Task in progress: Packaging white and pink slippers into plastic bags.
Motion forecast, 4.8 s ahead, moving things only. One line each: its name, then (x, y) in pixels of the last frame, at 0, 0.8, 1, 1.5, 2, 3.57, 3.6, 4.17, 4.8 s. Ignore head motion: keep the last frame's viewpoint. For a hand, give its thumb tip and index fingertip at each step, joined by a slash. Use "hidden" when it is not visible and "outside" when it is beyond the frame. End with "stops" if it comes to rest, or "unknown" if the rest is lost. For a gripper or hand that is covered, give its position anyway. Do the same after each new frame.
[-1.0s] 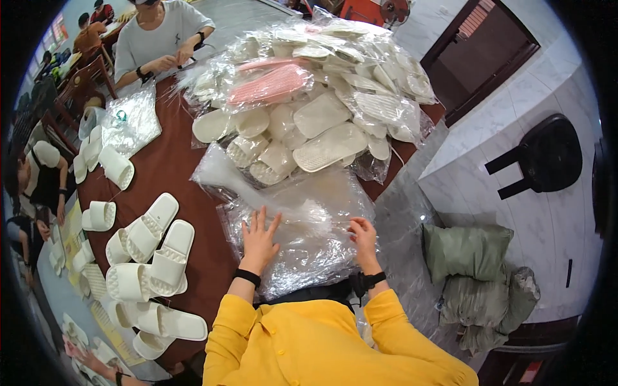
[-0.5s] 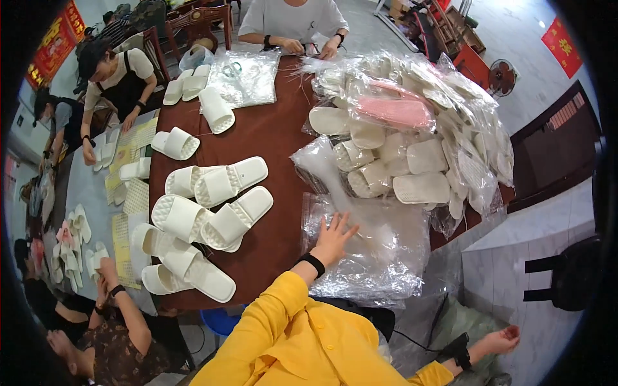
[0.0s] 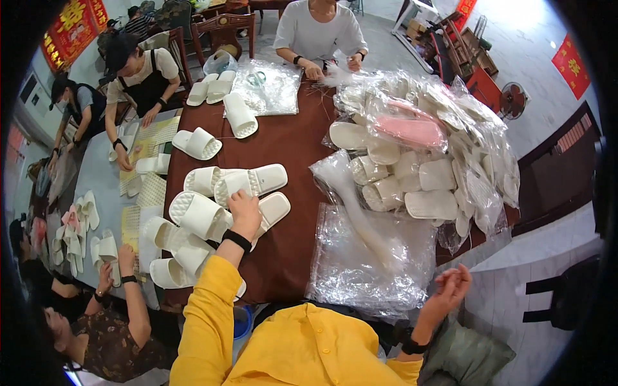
white slipper: (251, 182) (263, 204) (297, 221) (303, 234) stops
white slipper: (259, 216) (263, 229) (264, 237) (262, 226) (272, 229) stops
left hand: (256, 209)/(252, 200) (251, 218)/(250, 219) (274, 223)/(273, 220) (264, 249)/(266, 223) (256, 244)/(264, 227) (281, 282)/(278, 280) (281, 280)/(277, 278) (286, 282)/(281, 282) (285, 246)/(280, 247)
right hand: (459, 276)/(464, 266) (419, 268)/(421, 259) (412, 264)/(412, 254) (488, 301)/(485, 301) (422, 296)/(420, 298) (303, 259)/(303, 247) (301, 259)/(303, 244) (298, 264)/(306, 240) (322, 220)/(320, 211)

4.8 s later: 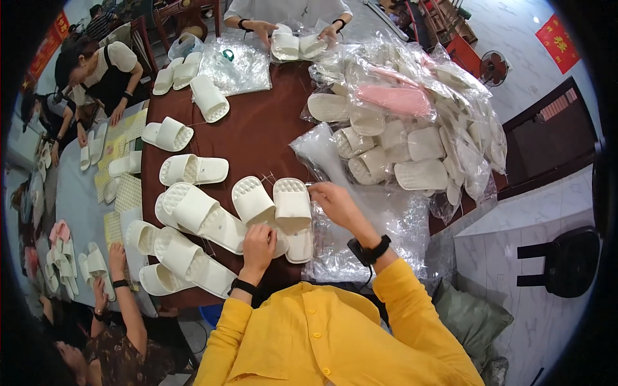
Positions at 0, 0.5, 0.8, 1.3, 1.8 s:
white slipper: (294, 218) (295, 219) (295, 218) (291, 220) (289, 240)
white slipper: (258, 214) (259, 213) (260, 211) (258, 211) (253, 242)
left hand: (275, 231)/(270, 232) (280, 229)/(267, 214) (285, 217)/(268, 210) (270, 204)/(270, 213) (279, 250)/(268, 244)
right hand: (312, 200)/(309, 191) (292, 194)/(294, 181) (288, 218)/(291, 190) (291, 221)/(290, 190) (285, 233)/(282, 207)

